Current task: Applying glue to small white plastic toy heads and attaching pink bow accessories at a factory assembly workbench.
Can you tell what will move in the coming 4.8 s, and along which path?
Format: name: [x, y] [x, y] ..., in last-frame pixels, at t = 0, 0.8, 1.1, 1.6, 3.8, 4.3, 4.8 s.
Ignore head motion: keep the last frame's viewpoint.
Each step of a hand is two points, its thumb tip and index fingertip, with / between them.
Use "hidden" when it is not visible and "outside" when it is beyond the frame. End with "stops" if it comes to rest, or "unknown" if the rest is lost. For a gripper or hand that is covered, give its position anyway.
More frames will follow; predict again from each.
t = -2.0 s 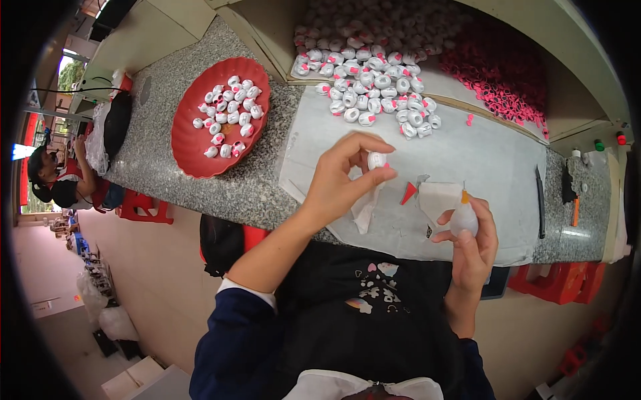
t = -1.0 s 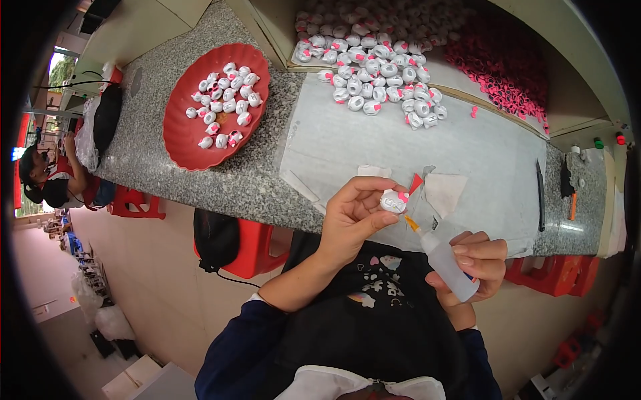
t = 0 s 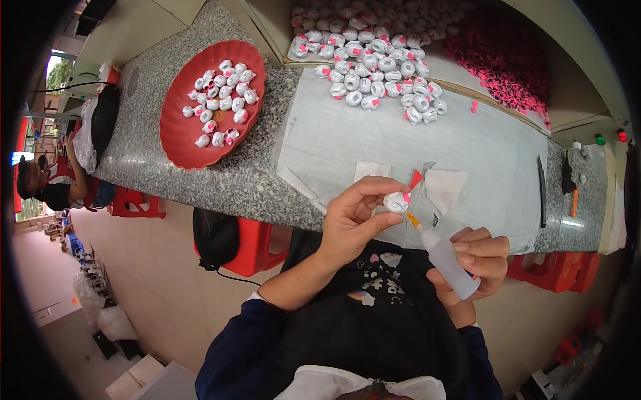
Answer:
translucent glue bottle with orange nozzle: [450, 264] [450, 262] [486, 224] [484, 112] [436, 214] [433, 206] [421, 207]
white plastic toy head: [397, 202] [394, 199] [368, 181] [350, 169] [401, 206] [397, 201] [334, 171]
small pink bow accessory: [474, 106] [474, 106] [474, 106] hidden [407, 208] [403, 203] [337, 172]
left hand: [398, 219]/[394, 186] [396, 218]/[398, 189] [374, 200]/[366, 166] [355, 185]/[343, 152] [390, 219]/[399, 192] [389, 217]/[394, 186] [330, 185]/[327, 165]
right hand: [423, 276]/[463, 261] [424, 273]/[462, 257] [470, 225]/[495, 214] [483, 115]/[483, 106] [403, 218]/[410, 196] [402, 213]/[405, 192] [395, 209]/[398, 186]

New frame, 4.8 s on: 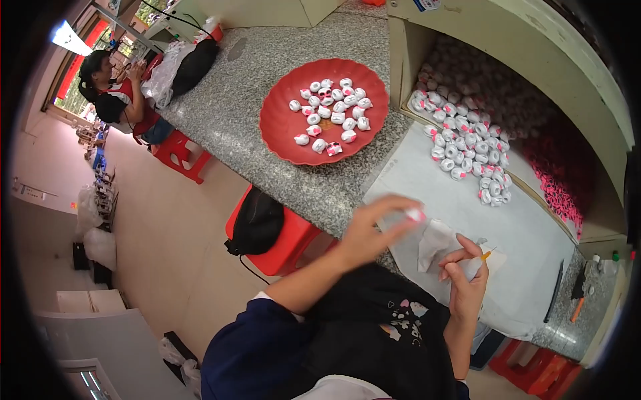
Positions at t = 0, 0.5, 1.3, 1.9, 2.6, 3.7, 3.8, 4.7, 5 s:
translucent glue bottle with orange nozzle: [469, 267] [493, 287] [499, 278] [506, 311] [478, 318] [480, 316] [478, 316] [485, 309] [536, 244]
white plastic toy head: [415, 215] [306, 139] stops
white plastic toy head: hidden hidden [464, 226] [453, 249] [455, 256] [455, 256] [455, 256] [454, 248] [410, 204]
left hand: [409, 224]/[413, 208] [452, 177]/[470, 171] [457, 238]/[466, 215] [444, 260]/[449, 233] [445, 270]/[452, 240] [446, 271]/[454, 242] [446, 271]/[454, 242] [443, 264]/[456, 242] [407, 220]/[408, 190]
right hand: [449, 263]/[457, 244] [478, 281]/[485, 266] [498, 287]/[505, 265] [503, 320]/[521, 305] [454, 331]/[494, 322] [455, 327]/[493, 321] [454, 328]/[492, 320] [460, 316]/[497, 309] [529, 244]/[541, 237]

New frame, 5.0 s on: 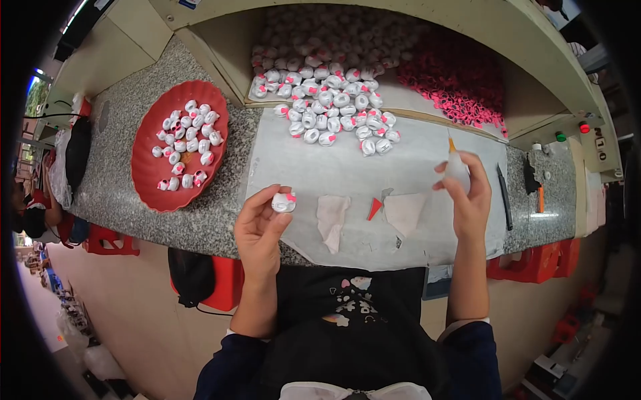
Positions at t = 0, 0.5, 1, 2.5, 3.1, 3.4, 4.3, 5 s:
translucent glue bottle with orange nozzle: [457, 173] [438, 91] [412, 238] [392, 240] [388, 234] [407, 235] [457, 238] [418, 287]
white plastic toy head: [283, 202] [294, 208] [347, 219] [360, 235] [263, 195] [167, 183] stops
white plastic toy head: [327, 138] [327, 138] [327, 138] [327, 138] [327, 138] [327, 138] [356, 227] [352, 232]
left hand: [290, 218]/[277, 188] [298, 223]/[286, 193] [347, 236]/[340, 209] [350, 249]/[355, 225] [262, 207]/[254, 193] [287, 164]/[297, 148] [356, 239]/[360, 217] [354, 247]/[349, 212]
right hand: [447, 177]/[459, 162] [434, 94]/[444, 92] [376, 248]/[385, 240] [362, 247]/[364, 225] [364, 238]/[362, 200] [396, 246]/[407, 201] [458, 245]/[462, 217] [391, 306]/[428, 279]

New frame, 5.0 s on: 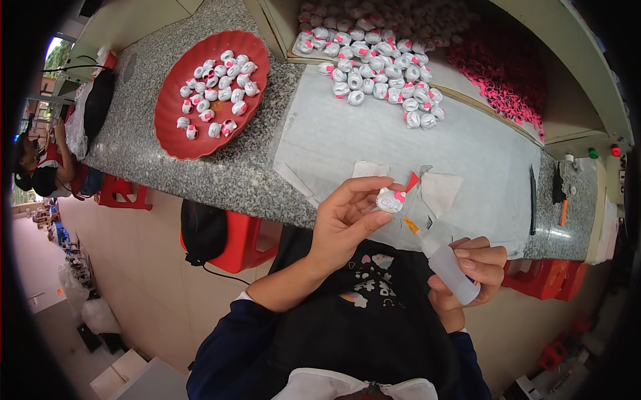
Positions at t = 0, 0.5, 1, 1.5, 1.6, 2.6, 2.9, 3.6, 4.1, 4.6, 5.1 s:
translucent glue bottle with orange nozzle: [451, 271] [449, 271] [448, 271] [443, 270] [449, 269] [479, 113] [476, 203] [430, 218] [425, 221] [427, 223] [421, 203]
white plastic toy head: [390, 201] [389, 201] [393, 204] [392, 204] [392, 201] [363, 171] [385, 185] [386, 205] [394, 213] [394, 216] hidden
small pink bow accessory: hidden hidden hidden hidden hidden hidden [437, 195] [393, 208] [400, 215] [401, 219] hidden
left hand: [388, 218]/[388, 180] [388, 218]/[386, 182] [391, 222]/[392, 186] [389, 222]/[395, 191] [391, 220]/[395, 190] [365, 188]/[358, 153] [383, 205]/[380, 170] [381, 221]/[383, 194] [384, 228]/[391, 202] [389, 232]/[395, 205] [246, 114]/[222, 89]
right hand: [420, 287]/[462, 264] [414, 281]/[461, 266] [413, 282]/[458, 268] [409, 282]/[455, 267] [414, 280]/[460, 263] [475, 111]/[477, 102] [447, 196]/[458, 191] [400, 216]/[415, 200] [395, 229]/[400, 205] [397, 226]/[402, 206] [398, 208]/[405, 167]

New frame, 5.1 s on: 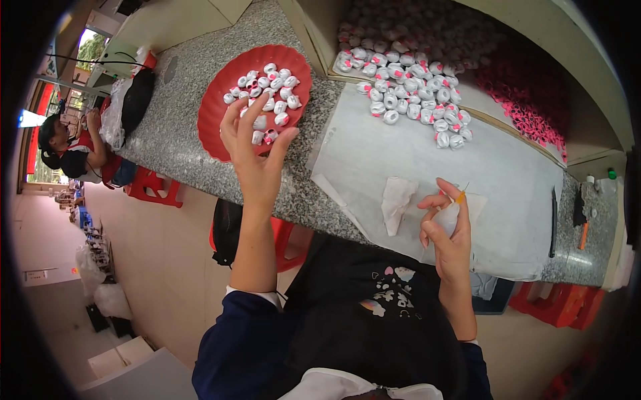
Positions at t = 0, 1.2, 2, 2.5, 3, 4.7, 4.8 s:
translucent glue bottle with orange nozzle: [446, 220] [487, 276] [460, 288] [460, 289] [459, 286] [507, 218] [478, 235]
white plastic toy head: [391, 117] [421, 210] [421, 215] [424, 220] [425, 220] [409, 202] [416, 208]
small pink bow accessory: hidden hidden hidden hidden hidden [469, 203] [438, 229]
left hand: [290, 126]/[269, 101] [417, 223]/[418, 191] [415, 229]/[420, 197] [418, 233]/[423, 201] [420, 236]/[427, 208] [407, 217]/[407, 184] [411, 222]/[413, 193]
right hand: [424, 224]/[434, 185] [467, 284]/[500, 273] [431, 300]/[473, 288] [435, 301]/[478, 292] [427, 303]/[471, 286] [481, 197]/[487, 196] [447, 229]/[453, 225]

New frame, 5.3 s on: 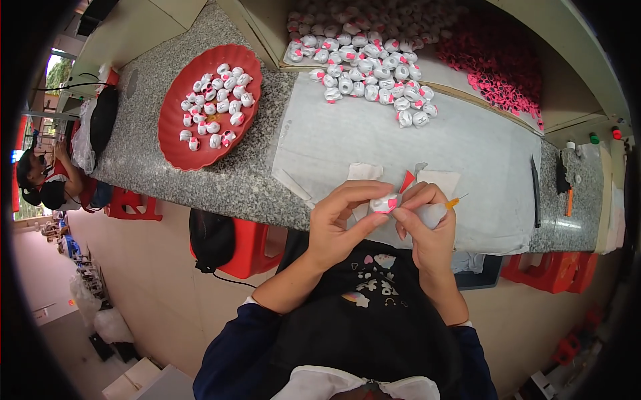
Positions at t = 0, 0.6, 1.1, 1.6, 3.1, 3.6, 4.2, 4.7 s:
translucent glue bottle with orange nozzle: [432, 215] [433, 218] [431, 222] [419, 206] [446, 266] [446, 267] [441, 268] [449, 261]
white plastic toy head: [384, 203] [393, 212] [393, 215] hidden hidden hidden hidden hidden
small pink bow accessory: [392, 203] [400, 214] [400, 217] hidden hidden hidden hidden hidden
left hand: [383, 220]/[384, 191] [384, 225]/[392, 201] [387, 230]/[394, 205] [258, 127]/[245, 108] [383, 212]/[377, 174] [382, 216]/[376, 175] [387, 220]/[380, 182] [383, 214]/[382, 182]
right hand: [398, 213]/[410, 206] [395, 223]/[403, 202] [396, 225]/[401, 205] [391, 210]/[406, 162] [418, 281]/[464, 265] [411, 284]/[459, 266] [406, 283]/[456, 267] [421, 276]/[462, 260]

